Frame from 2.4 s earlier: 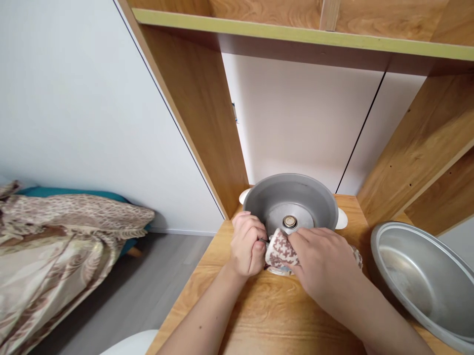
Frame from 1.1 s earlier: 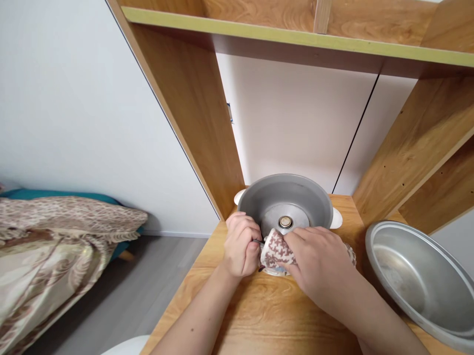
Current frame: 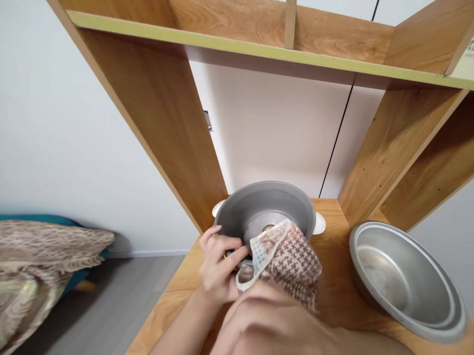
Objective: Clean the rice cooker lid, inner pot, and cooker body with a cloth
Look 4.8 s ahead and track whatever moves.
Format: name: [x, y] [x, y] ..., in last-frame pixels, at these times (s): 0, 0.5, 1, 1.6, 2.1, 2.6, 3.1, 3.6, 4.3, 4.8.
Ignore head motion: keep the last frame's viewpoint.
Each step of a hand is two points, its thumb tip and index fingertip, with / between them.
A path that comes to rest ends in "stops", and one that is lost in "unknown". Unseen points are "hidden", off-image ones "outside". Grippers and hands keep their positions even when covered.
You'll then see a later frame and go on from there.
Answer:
brown and white patterned cloth: hidden hidden [259, 300] [273, 314] [305, 307] [267, 266] [270, 267] [283, 259] [280, 259] [279, 258]
left hand: [247, 263]/[252, 254] [255, 268]/[249, 254] [258, 269]/[250, 254] stops

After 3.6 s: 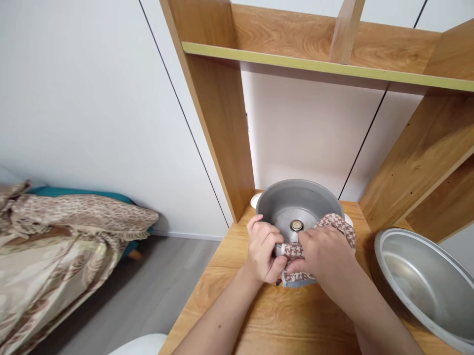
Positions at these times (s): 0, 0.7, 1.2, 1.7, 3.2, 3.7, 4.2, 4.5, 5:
white rice cooker body with gray interior: [299, 221] [302, 219] [300, 218] [300, 219] [307, 214] stops
left hand: [283, 255]/[283, 247] [269, 236]/[275, 244] [267, 234]/[274, 245] [267, 231]/[274, 246] [305, 209]/[288, 223] [303, 222]/[284, 234] [308, 228]/[288, 236] [308, 227]/[292, 236] [308, 224]/[291, 236]
right hand: [286, 270]/[303, 250] [284, 270]/[299, 256] [284, 269]/[300, 256] [284, 269]/[299, 258] [278, 259]/[293, 254] [278, 263]/[296, 254] [287, 267]/[303, 255] [280, 252]/[295, 257] [288, 266]/[305, 254]

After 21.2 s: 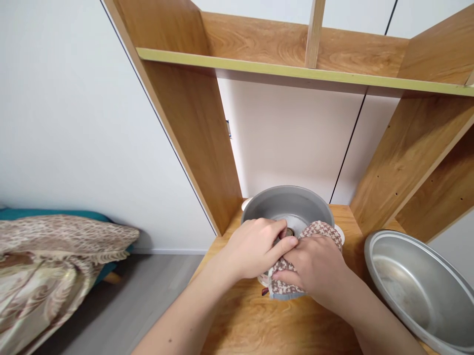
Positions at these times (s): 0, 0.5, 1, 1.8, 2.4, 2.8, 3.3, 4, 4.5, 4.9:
right hand: [275, 275]/[284, 262] [277, 275]/[287, 263] [273, 261]/[283, 264] [279, 268]/[289, 258] [274, 261]/[285, 260] [281, 269]/[290, 260] [272, 263]/[286, 260] [274, 262]/[285, 259] [282, 269]/[290, 259] [273, 266]/[285, 260]

